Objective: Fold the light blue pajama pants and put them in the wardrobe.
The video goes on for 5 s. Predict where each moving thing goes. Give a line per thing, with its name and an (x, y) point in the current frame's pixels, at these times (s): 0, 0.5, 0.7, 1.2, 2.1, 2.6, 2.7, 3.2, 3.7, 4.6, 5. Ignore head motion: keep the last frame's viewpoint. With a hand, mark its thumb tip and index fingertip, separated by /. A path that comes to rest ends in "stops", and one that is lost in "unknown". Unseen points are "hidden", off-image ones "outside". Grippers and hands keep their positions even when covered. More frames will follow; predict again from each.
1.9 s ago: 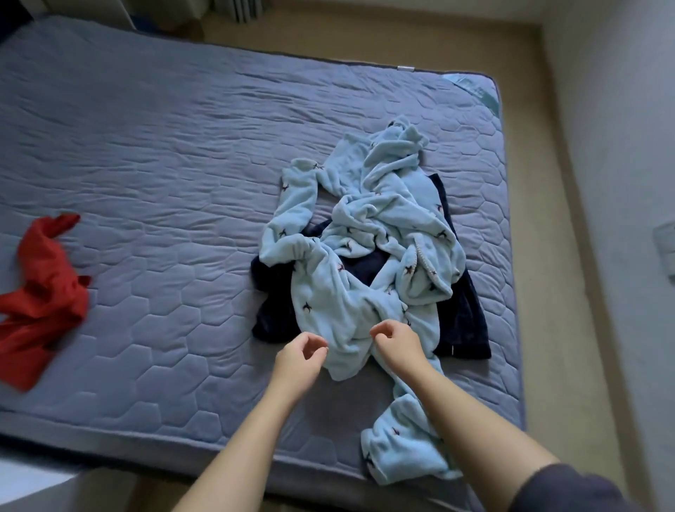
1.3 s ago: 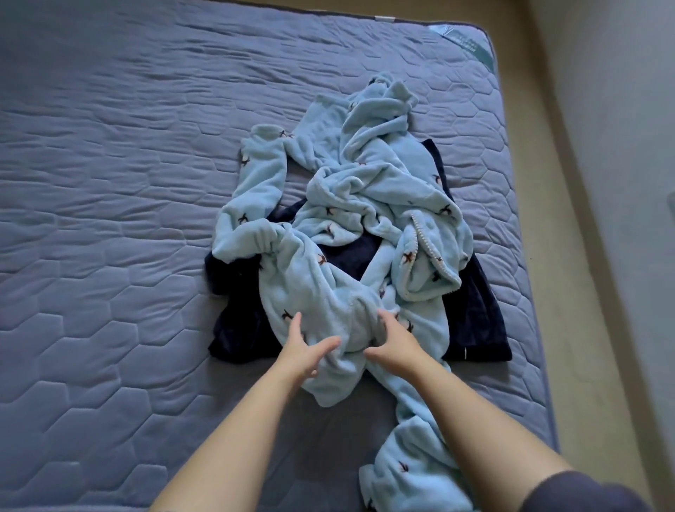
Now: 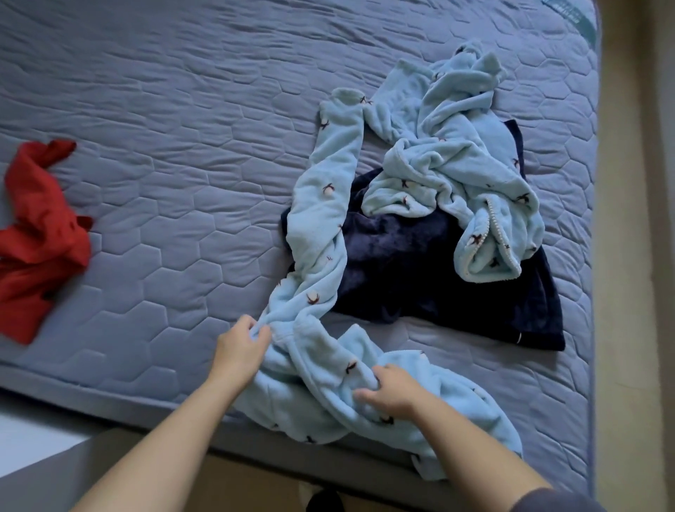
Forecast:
light blue pajama pants: (322, 369) (359, 343) (353, 347) (346, 357) outside hidden hidden hidden hidden hidden hidden
left hand: (264, 327)/(253, 340) (254, 326)/(241, 310) (297, 387)/(277, 364) (336, 392)/(326, 386) (384, 468)/(342, 395) unknown
right hand: (356, 390)/(372, 391) (463, 307)/(461, 304) (443, 334)/(441, 321) (380, 419)/(375, 411) outside unknown

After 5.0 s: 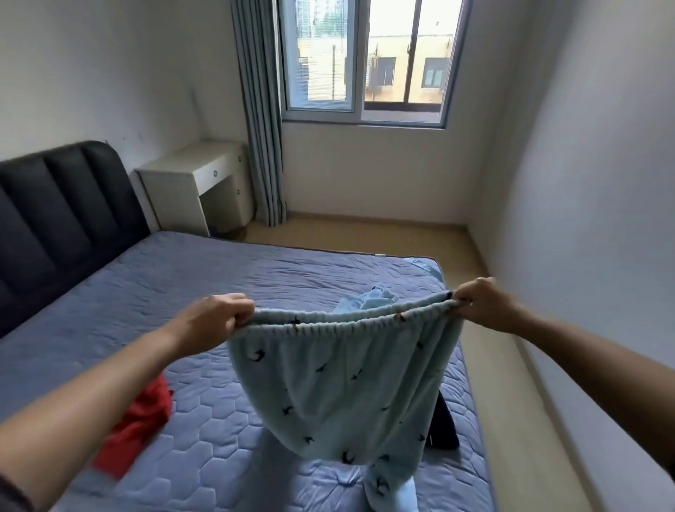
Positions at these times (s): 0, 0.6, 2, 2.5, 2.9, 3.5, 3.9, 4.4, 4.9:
light blue pajama pants: (348, 391) (351, 306) (362, 213) (363, 227) (358, 231) (369, 244) (383, 257) (396, 266) (392, 273)
left hand: (235, 315)/(239, 323) (231, 230)/(230, 222) (346, 150)/(346, 161) (364, 168)/(372, 181) (373, 180)/(367, 165) (386, 183)/(376, 169) (336, 221)/(338, 183) (344, 214)/(353, 178) (343, 220)/(388, 191)
right hand: (449, 312)/(467, 316) (473, 193)/(492, 199) (374, 152)/(383, 161) (380, 167)/(387, 178) (375, 170)/(378, 174) (402, 176)/(402, 168) (425, 166)/(413, 145) (462, 157)/(438, 143) (473, 169)/(445, 181)

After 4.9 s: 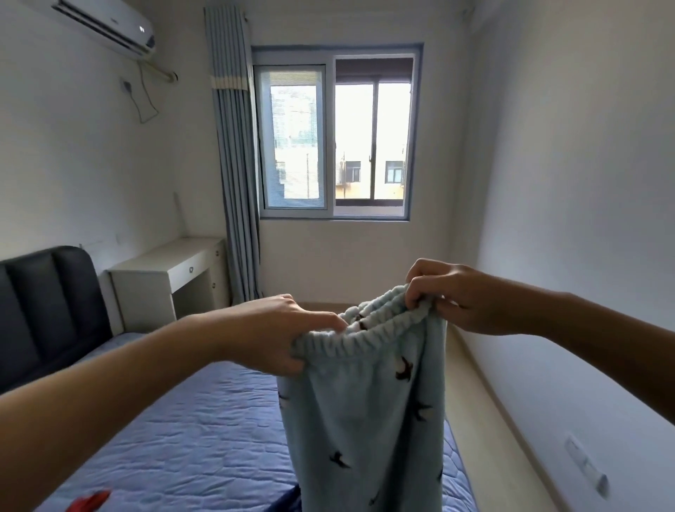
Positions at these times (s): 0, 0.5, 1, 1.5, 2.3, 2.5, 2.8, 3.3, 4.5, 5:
light blue pajama pants: (367, 412) (393, 432) (381, 413) (348, 369) (266, 296) (213, 310) (138, 236) (97, 274) (132, 290) (167, 331)
left hand: (312, 353)/(355, 323) (329, 414)/(338, 402) (309, 378)/(300, 362) (289, 273)/(286, 267) (153, 188)/(142, 161) (116, 247)/(132, 225) (28, 118)/(38, 103) (22, 209)/(26, 201) (54, 179)/(50, 165) (106, 329)/(109, 318)
right hand: (433, 296)/(408, 310) (428, 304)/(419, 322) (437, 316)/(420, 330) (427, 341)/(449, 343) (310, 175)/(301, 173) (250, 229)/(240, 226) (189, 144)/(190, 135) (174, 226)/(161, 197) (188, 193)/(186, 176) (212, 321)/(216, 312)

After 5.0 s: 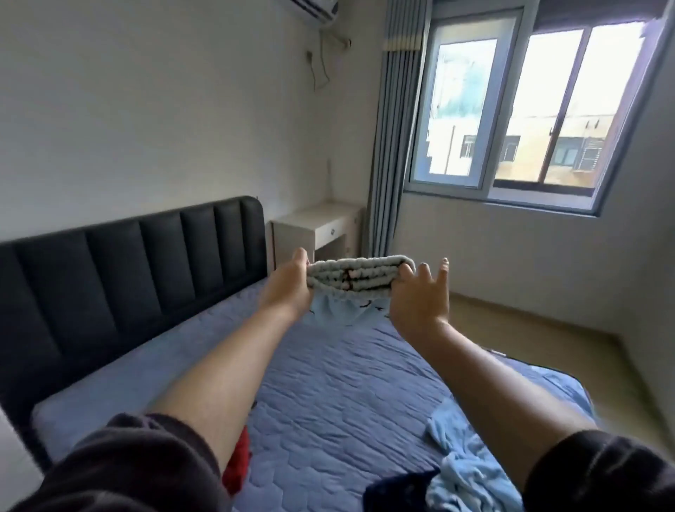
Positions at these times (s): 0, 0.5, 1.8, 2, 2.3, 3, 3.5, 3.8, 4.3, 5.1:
light blue pajama pants: (350, 296) outside outside outside outside outside outside outside outside outside
left hand: (301, 279)/(305, 270) outside outside outside (301, 450)/(296, 455) outside outside outside/(273, 486) outside outside
right hand: (393, 296)/(395, 286) outside outside outside (350, 449)/(354, 425) outside outside outside/(365, 494) outside outside

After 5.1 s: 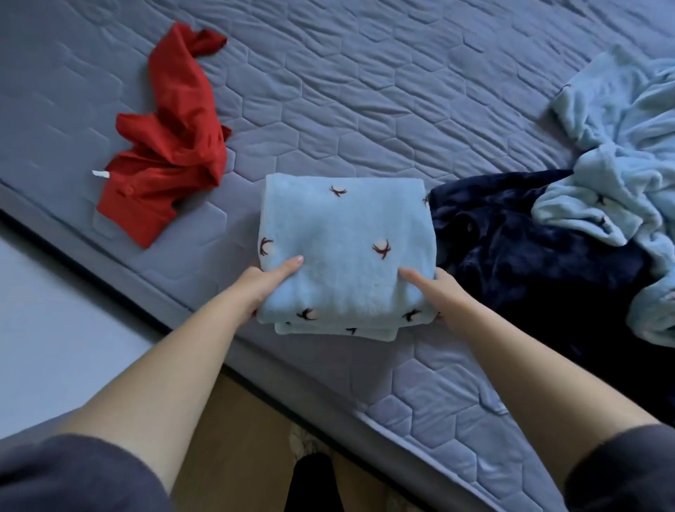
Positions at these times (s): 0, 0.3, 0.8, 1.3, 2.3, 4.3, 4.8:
light blue pajama pants: (346, 253) (351, 251) (345, 270) (340, 275) (357, 372) hidden hidden
left hand: (305, 258)/(290, 277) (305, 260)/(288, 274) (289, 284)/(259, 238) (327, 263)/(323, 228) (268, 430)/(293, 386) unknown
right hand: (398, 268)/(402, 270) (398, 271)/(404, 287) (411, 300)/(435, 259) (351, 264)/(358, 230) (454, 369)/(424, 363) unknown

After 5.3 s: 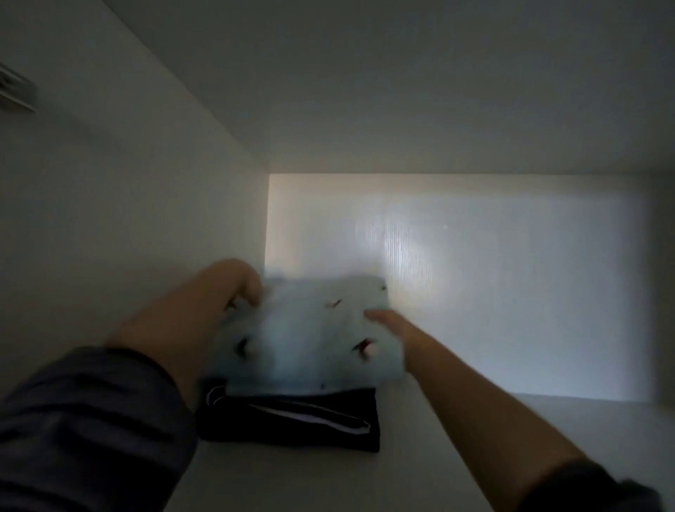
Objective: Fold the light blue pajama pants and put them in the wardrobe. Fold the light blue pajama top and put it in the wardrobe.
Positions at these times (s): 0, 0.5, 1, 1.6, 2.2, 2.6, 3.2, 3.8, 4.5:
light blue pajama pants: (311, 336) (312, 353) (272, 352) hidden hidden hidden hidden hidden hidden
left hand: (249, 301)/(241, 298) (317, 333)/(313, 314) (424, 341)/(406, 308) unknown
right hand: (363, 317)/(354, 328) (353, 336)/(352, 347) (506, 385)/(502, 356) unknown

